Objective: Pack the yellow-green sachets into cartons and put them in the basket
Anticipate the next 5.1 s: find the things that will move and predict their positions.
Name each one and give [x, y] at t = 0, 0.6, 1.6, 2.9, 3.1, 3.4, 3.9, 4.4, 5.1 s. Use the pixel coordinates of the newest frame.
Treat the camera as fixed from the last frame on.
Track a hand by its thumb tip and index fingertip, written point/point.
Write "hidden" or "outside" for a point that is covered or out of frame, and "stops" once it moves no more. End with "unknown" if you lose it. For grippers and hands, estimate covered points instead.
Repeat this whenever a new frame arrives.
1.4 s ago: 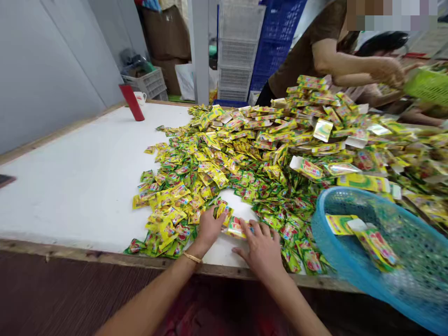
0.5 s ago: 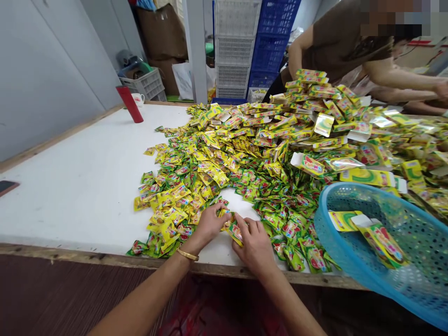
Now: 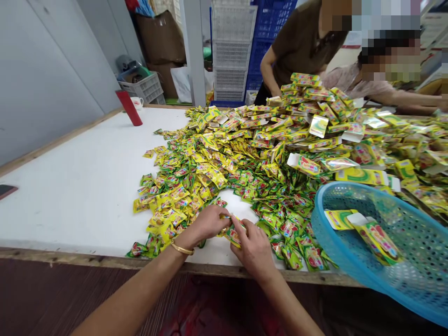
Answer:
yellow-green carton: [234, 235] [230, 233] [234, 235] [241, 240] [240, 240] [269, 241] [326, 247] [420, 256] [420, 256]
yellow-green carton: [305, 164] [305, 164] [305, 164] [305, 164] [305, 164] [305, 164] [305, 164] [305, 164] [275, 174]
left hand: [231, 219]/[234, 222] [239, 226]/[241, 227] unknown
right hand: [239, 238]/[234, 217] [227, 243]/[235, 215] [232, 242]/[237, 215] [234, 241]/[233, 218] [235, 241]/[234, 218] [259, 238]/[263, 212] [300, 237]/[303, 212] [243, 220]/[238, 208] [281, 176]/[279, 175]

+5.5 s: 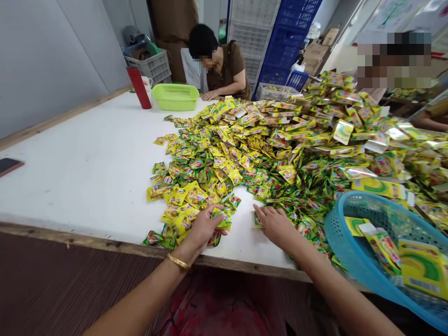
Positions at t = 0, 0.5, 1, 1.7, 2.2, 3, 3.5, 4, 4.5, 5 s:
yellow-green carton: [260, 217] [252, 241] [259, 252] [276, 252] [344, 233] [387, 247] stops
yellow-green carton: hidden hidden hidden hidden hidden hidden [345, 149] [311, 190] [276, 233] [270, 238]
yellow-green sachet: [222, 217] [238, 217] [252, 242] [276, 250] hidden hidden hidden hidden hidden hidden
yellow-green sachet: hidden [289, 174] [289, 174] [289, 174] [289, 174] [290, 169] [272, 198] [256, 190] [256, 221] [246, 239]
left hand: [228, 214]/[224, 207] [242, 220]/[239, 208] [255, 242]/[261, 242] [276, 238]/[280, 241] [329, 217]/[326, 215] [302, 184]/[300, 185] [278, 195]/[271, 195] [262, 190]/[256, 191] [256, 218]/[255, 215] [245, 236]/[245, 230]
right hand: [264, 222]/[253, 208] [247, 245]/[250, 220] [257, 255]/[260, 230] [281, 260]/[290, 236] [362, 247]/[400, 227] [313, 205]/[311, 191] [340, 152]/[338, 148] unknown

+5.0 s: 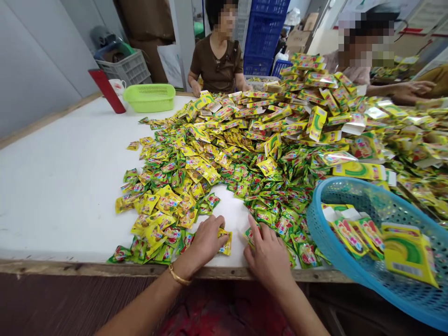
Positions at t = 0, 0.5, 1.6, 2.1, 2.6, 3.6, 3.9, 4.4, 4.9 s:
yellow-green carton: [251, 237] [238, 235] [231, 242] [232, 240] [234, 236] [335, 215] [348, 234] stops
yellow-green carton: [337, 158] [337, 158] [337, 158] [337, 158] [337, 158] [337, 158] [337, 158] [337, 158] [310, 153]
yellow-green sachet: [225, 242] [232, 219] [223, 237] [228, 230] [232, 224] hidden hidden hidden hidden
yellow-green sachet: [267, 166] [267, 166] [267, 166] [267, 166] [267, 166] [267, 166] [267, 166] [266, 164] [234, 193]
left hand: [224, 238]/[224, 232] [228, 214]/[232, 207] [232, 225]/[233, 235] [230, 228]/[235, 223] [229, 223]/[228, 220] [245, 203]/[248, 202] [255, 189]/[255, 195] [267, 169]/[267, 171] [237, 187]/[229, 189]
right hand: [252, 242]/[250, 217] [231, 235]/[238, 213] [229, 243]/[233, 217] [229, 242]/[236, 215] [231, 238]/[242, 212] [310, 214]/[360, 192] [367, 200]/[422, 179] [347, 163]/[337, 153] [312, 161]/[299, 160]

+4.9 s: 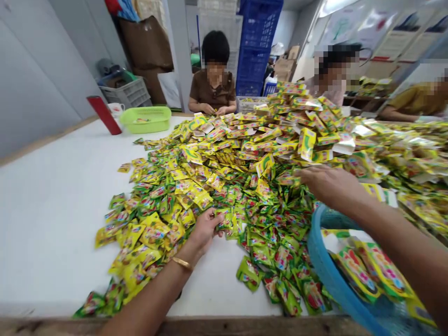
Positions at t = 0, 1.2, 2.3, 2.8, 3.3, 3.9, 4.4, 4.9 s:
yellow-green carton: [302, 175] [228, 253] [223, 263] [224, 257] [224, 255] [228, 254] [226, 255] [236, 258]
yellow-green sachet: [225, 220] [208, 226] [215, 255] [223, 247] [223, 248] [223, 250] hidden hidden
left hand: [228, 215]/[221, 216] [211, 223]/[208, 226] [219, 248]/[216, 260] [229, 242]/[224, 244] unknown
right hand: [305, 184]/[293, 182] [227, 260]/[224, 234] [225, 268]/[221, 240] [217, 266]/[227, 235] [221, 262]/[230, 233] [226, 261]/[234, 234] [229, 263]/[231, 233] [241, 262]/[243, 235]

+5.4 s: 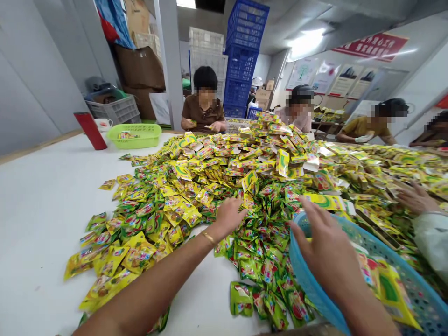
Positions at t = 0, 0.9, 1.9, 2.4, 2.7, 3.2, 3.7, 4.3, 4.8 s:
yellow-green carton: [249, 180] [247, 190] [253, 279] [212, 308] [211, 304] [211, 290] [216, 288] stops
yellow-green sachet: [246, 201] [215, 246] [221, 294] [189, 274] [189, 280] [196, 271] [206, 270] [205, 276] [207, 275]
left hand: [244, 211]/[244, 207] [214, 239]/[207, 252] [217, 283]/[213, 289] [190, 261]/[181, 269] [190, 266]/[181, 274] [197, 264]/[200, 257] [211, 265]/[213, 251] [210, 284]/[215, 271] [214, 270]/[209, 268]
right hand: [297, 219]/[302, 193] [245, 185]/[248, 185] [244, 286]/[262, 257] [207, 331]/[202, 297] [214, 310]/[201, 285] [211, 299]/[210, 265] [213, 297]/[215, 261] [212, 295]/[217, 260] [214, 292]/[218, 259]

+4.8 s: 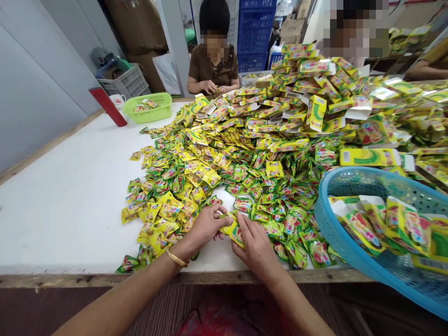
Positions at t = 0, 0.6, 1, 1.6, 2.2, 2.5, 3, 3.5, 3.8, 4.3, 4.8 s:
yellow-green carton: [238, 233] [238, 232] [238, 231] [240, 231] [239, 232] [238, 233] [240, 233] [266, 220] outside stops
yellow-green sachet: [274, 169] [274, 169] [274, 169] [274, 169] [274, 169] [274, 169] [274, 169] [274, 169] [274, 169] [257, 185] [241, 239]
left hand: [235, 220]/[230, 219] [232, 224]/[232, 225] [234, 221]/[232, 219] [236, 220]/[232, 221] [235, 223]/[224, 228] [235, 228]/[222, 229] [237, 230]/[234, 240] [252, 224]/[263, 221] [256, 187]/[261, 186] [257, 186]/[253, 194] [236, 237]/[241, 237]
right hand: [236, 237]/[238, 212] [236, 235]/[238, 210] [237, 234]/[242, 211] [237, 234]/[241, 211] [236, 233]/[242, 209] [237, 235]/[240, 211] [235, 235]/[240, 211] [271, 224]/[279, 196] [386, 189]/outside [287, 204]/[282, 190] [294, 166]/[291, 157]

